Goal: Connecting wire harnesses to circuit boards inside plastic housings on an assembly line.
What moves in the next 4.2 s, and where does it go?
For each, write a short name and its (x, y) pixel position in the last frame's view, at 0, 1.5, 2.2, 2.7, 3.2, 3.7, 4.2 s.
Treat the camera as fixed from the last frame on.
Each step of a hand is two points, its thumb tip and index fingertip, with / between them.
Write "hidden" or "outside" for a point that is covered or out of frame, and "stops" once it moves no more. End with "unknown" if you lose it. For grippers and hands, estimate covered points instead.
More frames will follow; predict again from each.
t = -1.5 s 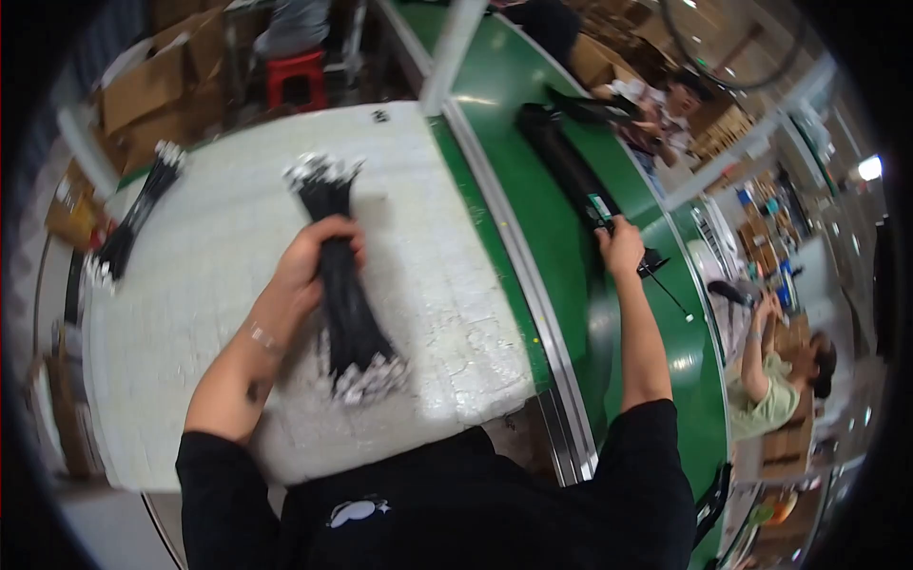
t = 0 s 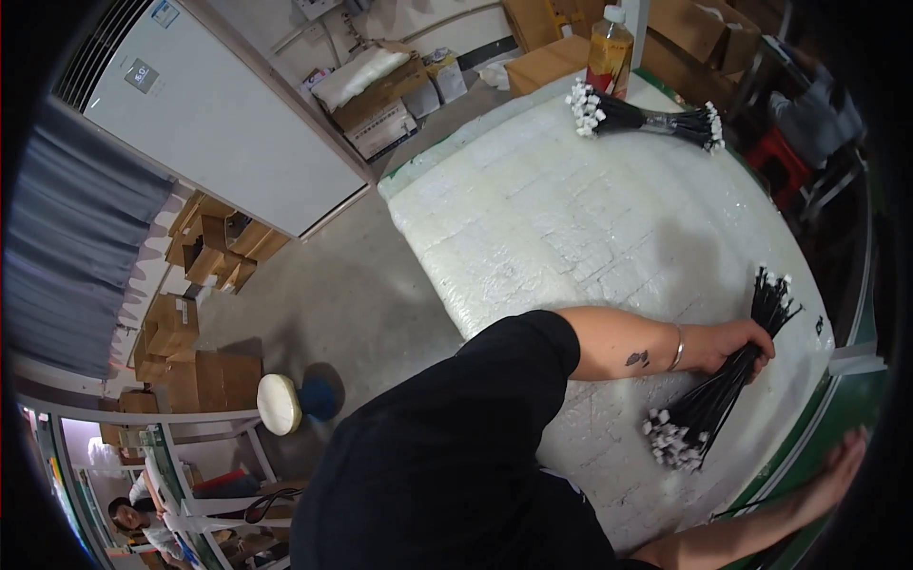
bundle of black wire harnesses with white connectors: (728, 373) (713, 344) stops
single black wire harness with white connectors: hidden (742, 423) (723, 400) stops
left hand: (769, 351)/(762, 353) (756, 308)/(753, 310) (754, 312)/(753, 315) (754, 311)/(754, 315) (749, 310)/(750, 315) (753, 314)/(754, 322) (752, 312)/(752, 322)

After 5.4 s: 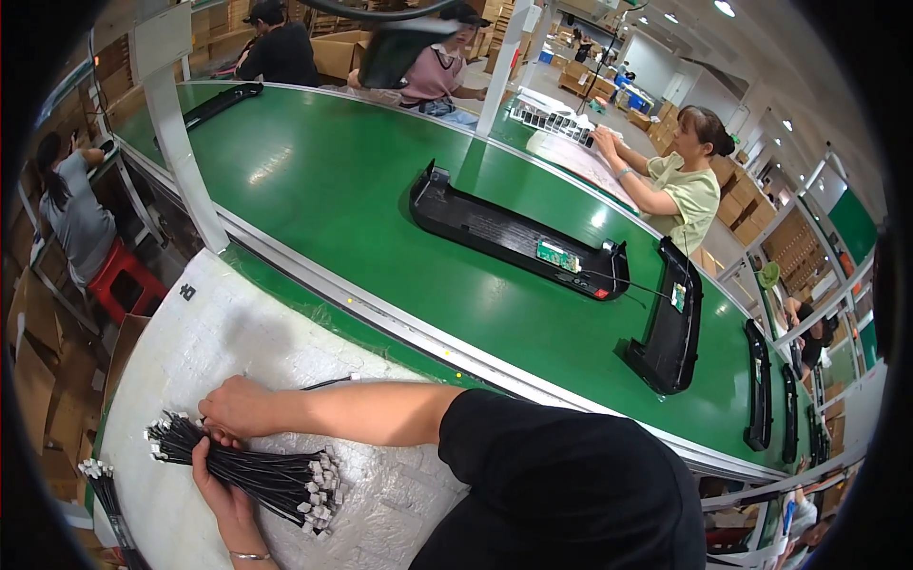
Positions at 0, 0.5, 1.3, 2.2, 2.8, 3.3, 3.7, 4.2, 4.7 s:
bundle of black wire harnesses with white connectors: (245, 469) (245, 463) (242, 458) (290, 528) (293, 531) (287, 548) outside outside outside
black plastic housing with circuit board: (404, 50) (404, 50) (376, 208) outside (271, 569) (271, 569) (271, 569) (271, 569) (269, 544)
single black wire harness with white connectors: (282, 393) (308, 252) (375, 208) (344, 416) (323, 470) (329, 449) (363, 401) (357, 412) (358, 422)
left hand: (201, 435)/(208, 428) (205, 431)/(207, 425) (203, 425)/(204, 419) (260, 496)/(268, 480) (276, 491)/(266, 481) (271, 514)/(256, 493) outside outside outside
right hand: (216, 424)/(220, 415) (244, 266)/(251, 260) (329, 185)/(342, 183) (263, 438)/(252, 416) (292, 456)/(280, 453) (318, 430)/(308, 434) (323, 426)/(320, 420) (324, 441)/(320, 434) (328, 470)/(308, 455)

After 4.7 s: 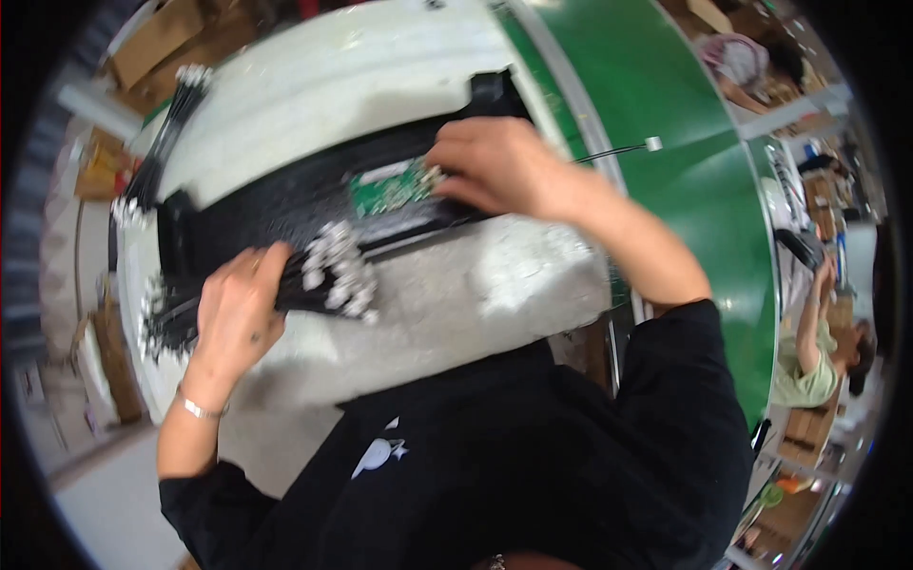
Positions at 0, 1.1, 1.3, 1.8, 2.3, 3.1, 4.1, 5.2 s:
bundle of black wire harnesses with white connectors: (260, 291) (377, 166) (344, 172) (347, 177) (346, 170) (332, 161) (349, 159) (350, 157)
black plastic housing with circuit board: (342, 192) (728, 132) stops
single black wire harness with white connectors: (556, 161) (768, 231) stops
single black wire harness with white connectors: hidden hidden hidden hidden (416, 135) (444, 91) (437, 110) (441, 123)
left hand: (263, 304)/(279, 255) (366, 106)/(364, 108) (327, 122)/(334, 117) (326, 119)/(346, 109) (326, 110)/(340, 106) (311, 98)/(320, 99) (339, 95)/(347, 101) (339, 92)/(350, 98)
right hand: (449, 200)/(445, 174) (500, 91)/(504, 92) (351, 125)/(361, 140) (343, 127)/(350, 133) (386, 95)/(389, 105) (383, 96)/(386, 89) (358, 123)/(368, 106) (354, 117)/(366, 111)

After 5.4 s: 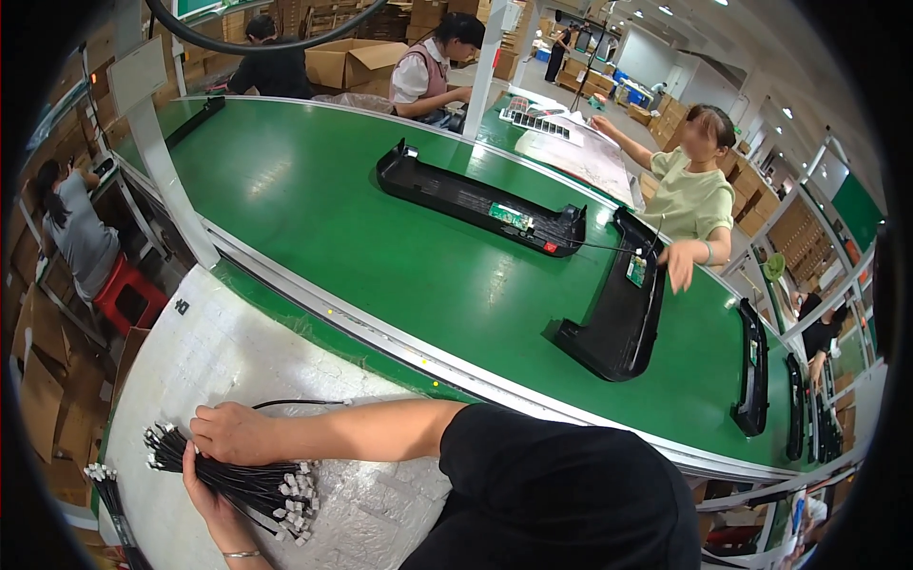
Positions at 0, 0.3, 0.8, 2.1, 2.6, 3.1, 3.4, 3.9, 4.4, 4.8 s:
bundle of black wire harnesses with white connectors: (235, 479) (234, 481) (236, 476) (233, 476) (234, 477) (233, 474) (238, 474) (238, 472) (236, 465) (235, 451)
black plastic housing with circuit board: hidden hidden hidden hidden hidden hidden (417, 61) (417, 61) (317, 185) (354, 196)
single black wire harness with white connectors: (261, 405) (247, 398) (267, 380) (264, 392) (261, 393) (261, 391) (268, 392) (296, 304) (330, 313) (374, 324)
left hand: (187, 440)/(197, 440) (190, 441)/(197, 443) (194, 440)/(200, 438) (192, 442)/(196, 441) (193, 440)/(198, 440) (197, 441)/(199, 439) (200, 440)/(199, 437) (204, 437)/(202, 433) (214, 436)/(217, 437) (206, 422)/(214, 425)
right hand: (211, 453)/(213, 444) (214, 450)/(213, 441) (228, 415)/(224, 413) (215, 442)/(220, 432) (216, 448)/(219, 437) (219, 447)/(217, 439) (226, 443)/(221, 437) (248, 320)/(245, 319) (263, 214)/(279, 201) (332, 216)/(344, 199)

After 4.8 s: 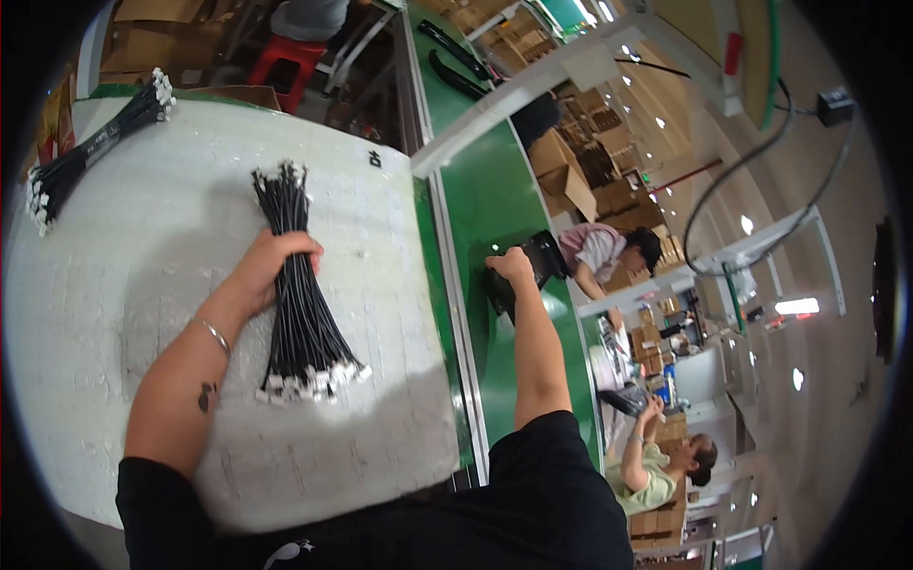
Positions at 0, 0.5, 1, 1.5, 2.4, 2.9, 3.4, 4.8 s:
bundle of black wire harnesses with white connectors: (297, 285) (274, 480) (299, 475) (273, 448) (205, 457) (209, 447) (274, 509) (278, 354)
black plastic housing with circuit board: (522, 271) (408, 322) (267, 478) (267, 478) (267, 478) (277, 470) (480, 420) (609, 362)
single black wire harness with white connectors: (528, 370) (567, 430) (507, 445) (456, 496) (422, 454) (436, 456) (591, 456) (632, 421)
left hand: (313, 241)/(312, 250) (208, 410)/(281, 245) (339, 411)/(346, 412) (333, 421)/(329, 411) (240, 414)/(249, 415) (241, 406)/(247, 413) (299, 474)/(306, 357) (299, 295)/(304, 292)
right hand: (490, 258)/(502, 259) (495, 472)/(516, 471) (391, 374)/(411, 372) (357, 415)/(354, 407) (344, 414)/(341, 409) (342, 415)/(334, 408) (427, 443)/(446, 435) (330, 244)/(329, 251)

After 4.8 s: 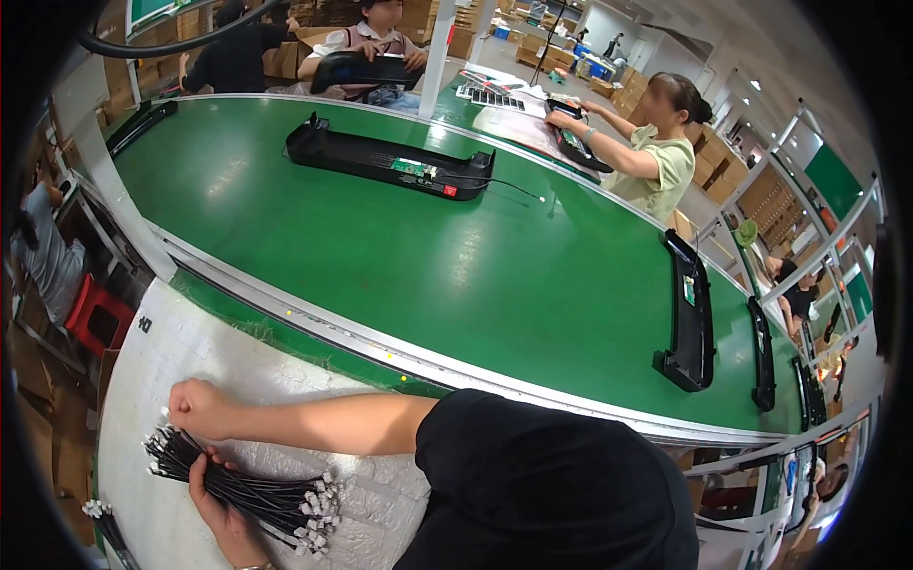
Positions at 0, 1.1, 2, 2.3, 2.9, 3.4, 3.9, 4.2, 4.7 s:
bundle of black wire harnesses with white connectors: (242, 492) (201, 490) (202, 487) (199, 486) (196, 482) stops
single black wire harness with white connectors: (228, 459) (233, 372) (219, 376) stops
left hand: (202, 456)/(203, 448) (158, 458)/(163, 459) (158, 457)/(164, 454) stops
right hand: (169, 415)/(176, 416) (204, 410)/(196, 405) (186, 423)/(188, 417) (188, 425)/(188, 418) (191, 425)/(190, 421) stops

